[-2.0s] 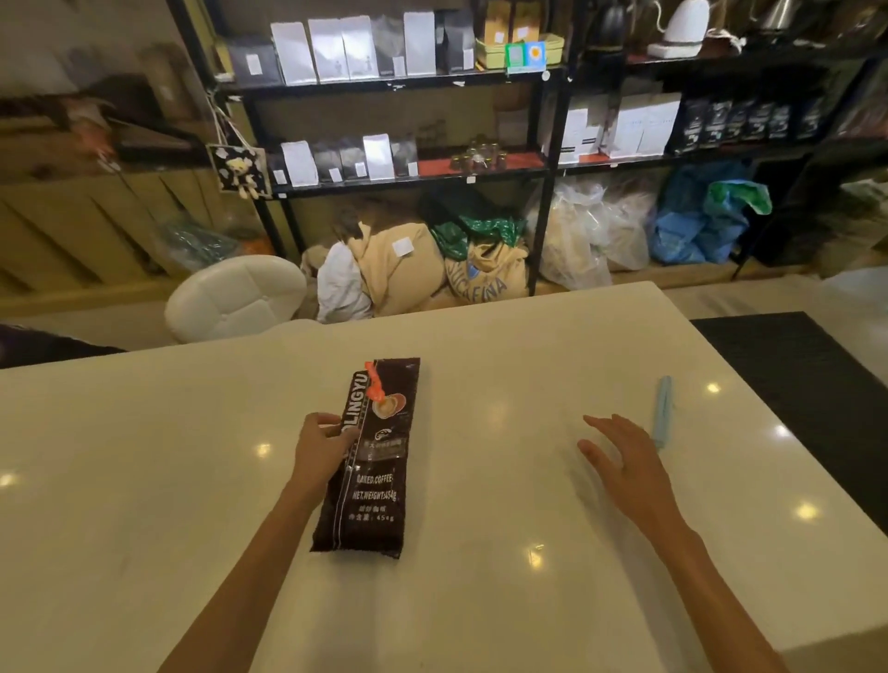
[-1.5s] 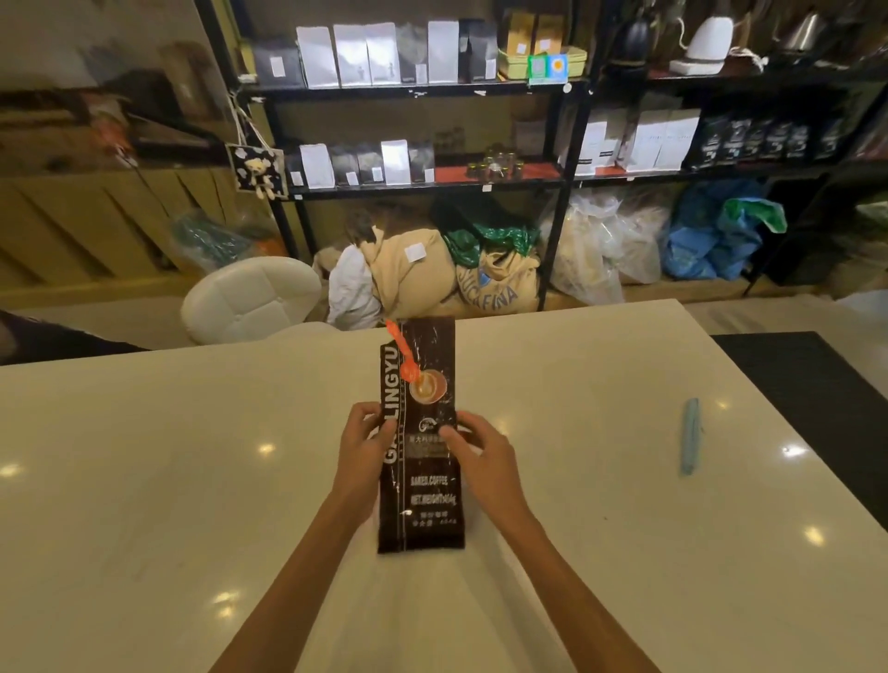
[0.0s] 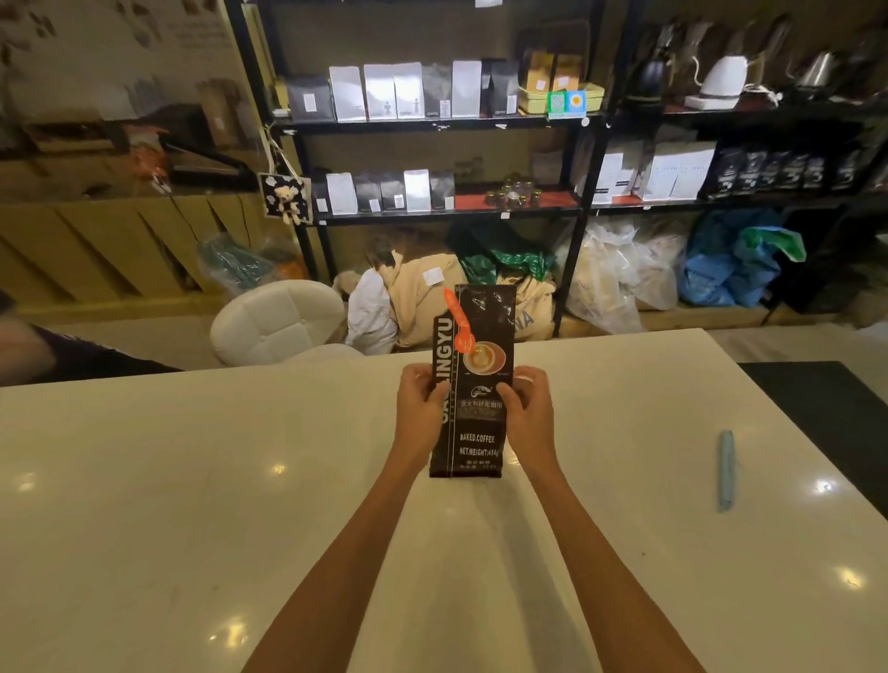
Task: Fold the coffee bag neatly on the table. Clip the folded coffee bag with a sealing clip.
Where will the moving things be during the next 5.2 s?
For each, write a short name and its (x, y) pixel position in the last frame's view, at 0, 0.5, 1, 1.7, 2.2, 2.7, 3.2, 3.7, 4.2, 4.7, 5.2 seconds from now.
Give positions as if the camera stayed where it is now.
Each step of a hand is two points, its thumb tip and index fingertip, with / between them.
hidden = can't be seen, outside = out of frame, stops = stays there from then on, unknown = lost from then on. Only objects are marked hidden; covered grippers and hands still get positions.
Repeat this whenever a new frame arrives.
dark brown coffee bag: (472, 395) (475, 435) (477, 443) (497, 457) (515, 483) (536, 527) (529, 521) (556, 517) stops
light blue sealing clip: (726, 469) (726, 469) (726, 469) (726, 469) (726, 469) (726, 469) (729, 457) (591, 450) (584, 424) (594, 427) (582, 431)
left hand: (439, 386)/(435, 374) (443, 402)/(449, 391) (451, 394)/(457, 405) (460, 399)/(473, 408) (479, 424)/(482, 427) (491, 483)/(503, 482) (493, 474)/(484, 469) (565, 447)/(566, 422) (563, 421)/(569, 407) (539, 409)/(549, 409) (527, 408)/(542, 416)
right hand: (504, 385)/(512, 373) (509, 401)/(503, 391) (489, 392)/(493, 372) (518, 407)/(509, 422) (503, 444)/(522, 437) (556, 464)/(547, 490) (717, 463)/(737, 458) (584, 455)/(577, 436) (580, 428)/(577, 407) (611, 429)/(595, 416) (595, 434)/(580, 416)

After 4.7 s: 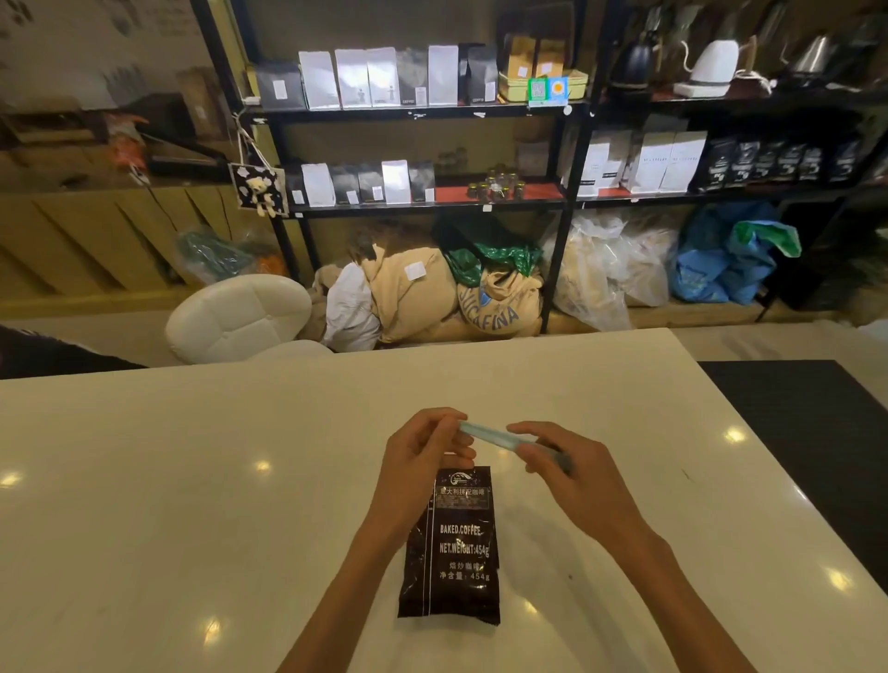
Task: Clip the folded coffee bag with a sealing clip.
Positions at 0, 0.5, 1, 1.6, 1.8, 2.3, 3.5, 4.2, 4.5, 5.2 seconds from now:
dark brown coffee bag: (452, 543) (452, 543) (452, 543) (457, 547) (455, 507) (460, 511) (467, 511) (465, 512) (464, 512) (461, 498)
light blue sealing clip: (508, 441) (499, 445) (494, 446) (483, 435) (480, 391) (557, 455) (468, 444) (464, 444) (463, 443) (457, 432)
left hand: (449, 421)/(463, 420) (442, 418)/(460, 427) (438, 417)/(452, 430) (444, 492)/(431, 474) (430, 454)/(428, 445) (438, 466)/(430, 452) (439, 441)/(443, 435) (435, 441)/(438, 437) (435, 440)/(436, 436) (441, 449)/(447, 449)
right hand: (522, 445)/(508, 430) (505, 451)/(496, 429) (497, 453)/(489, 436) (489, 451)/(486, 447) (493, 421)/(490, 412) (570, 465)/(563, 458) (481, 447)/(487, 422) (477, 447)/(483, 424) (476, 447)/(481, 426) (479, 426)/(485, 406)

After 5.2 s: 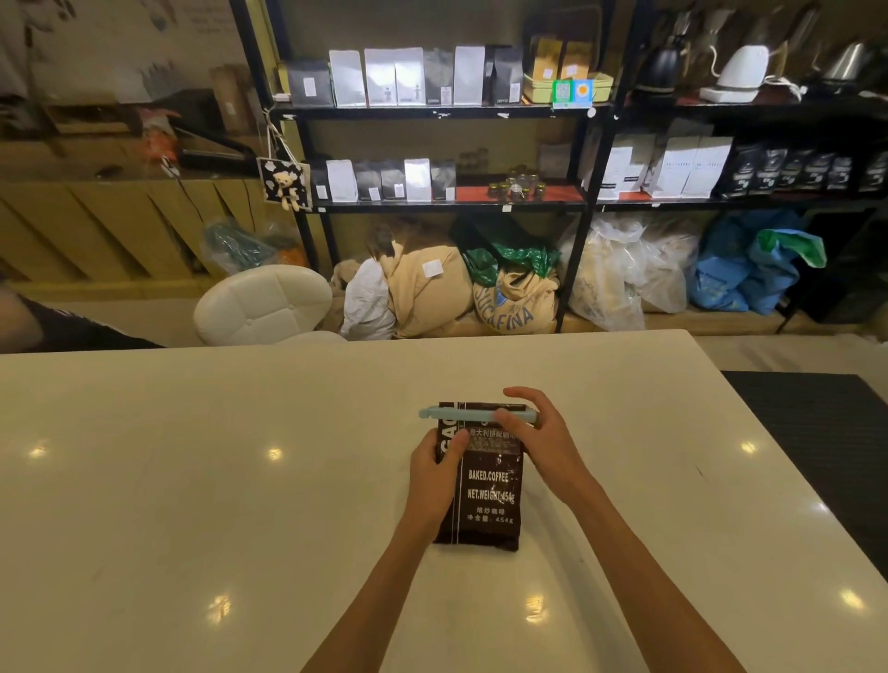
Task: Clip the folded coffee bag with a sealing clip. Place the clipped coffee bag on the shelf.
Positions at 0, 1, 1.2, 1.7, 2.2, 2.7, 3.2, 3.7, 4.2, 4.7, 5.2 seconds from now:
dark brown coffee bag: (480, 476) (597, 485) (682, 508) outside outside outside outside (685, 175) (544, 165) (502, 157) (476, 168)
light blue sealing clip: (477, 415) (596, 403) (683, 424) outside outside outside (881, 176) (670, 146) (531, 143) (495, 141) (470, 158)
left hand: (461, 431)/(467, 432) (592, 439)/(585, 421) (678, 460)/(670, 442) outside outside outside (874, 209)/(877, 204) (674, 169)/(675, 165) (531, 161)/(531, 154) (490, 153)/(492, 154) (467, 168)/(466, 172)
right hand: (498, 410)/(504, 393) (622, 450)/(610, 455) (722, 473)/(700, 480) outside outside outside outside (694, 169)/(683, 175) (551, 160)/(542, 167) (509, 140)/(506, 140) (480, 153)/(477, 153)

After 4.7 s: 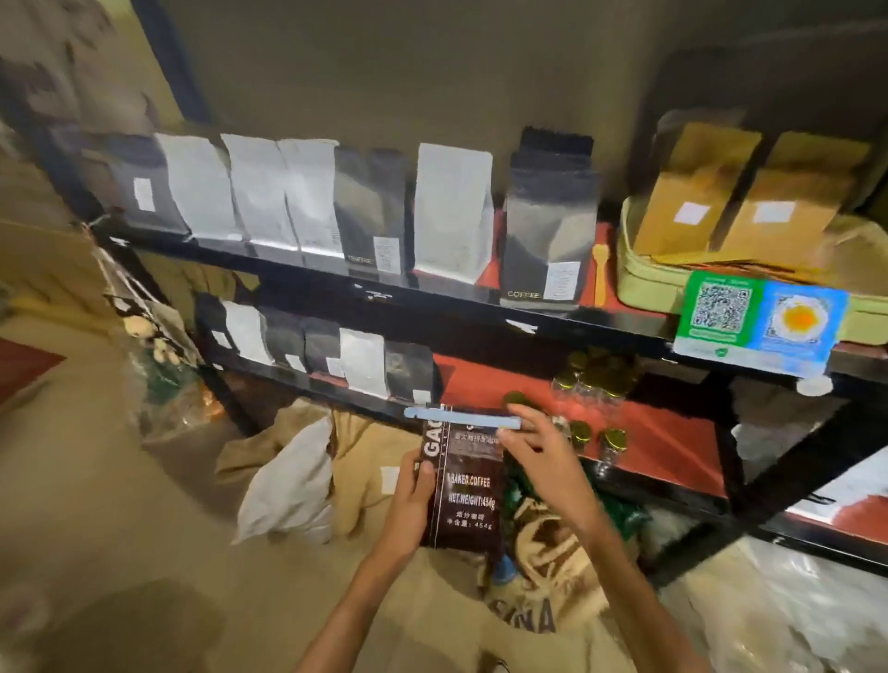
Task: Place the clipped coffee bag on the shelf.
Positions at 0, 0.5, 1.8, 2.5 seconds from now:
dark brown coffee bag: (465, 477) (454, 400) (458, 384) (458, 381)
light blue sealing clip: (463, 418) (450, 365) (465, 366) (467, 364)
left hand: (431, 461)/(442, 455) (437, 389)/(441, 389) (410, 351)/(419, 349) (450, 362)/(454, 354)
right hand: (498, 431)/(504, 409) (470, 369)/(466, 362) (481, 374)/(483, 364) (489, 364)/(488, 370)

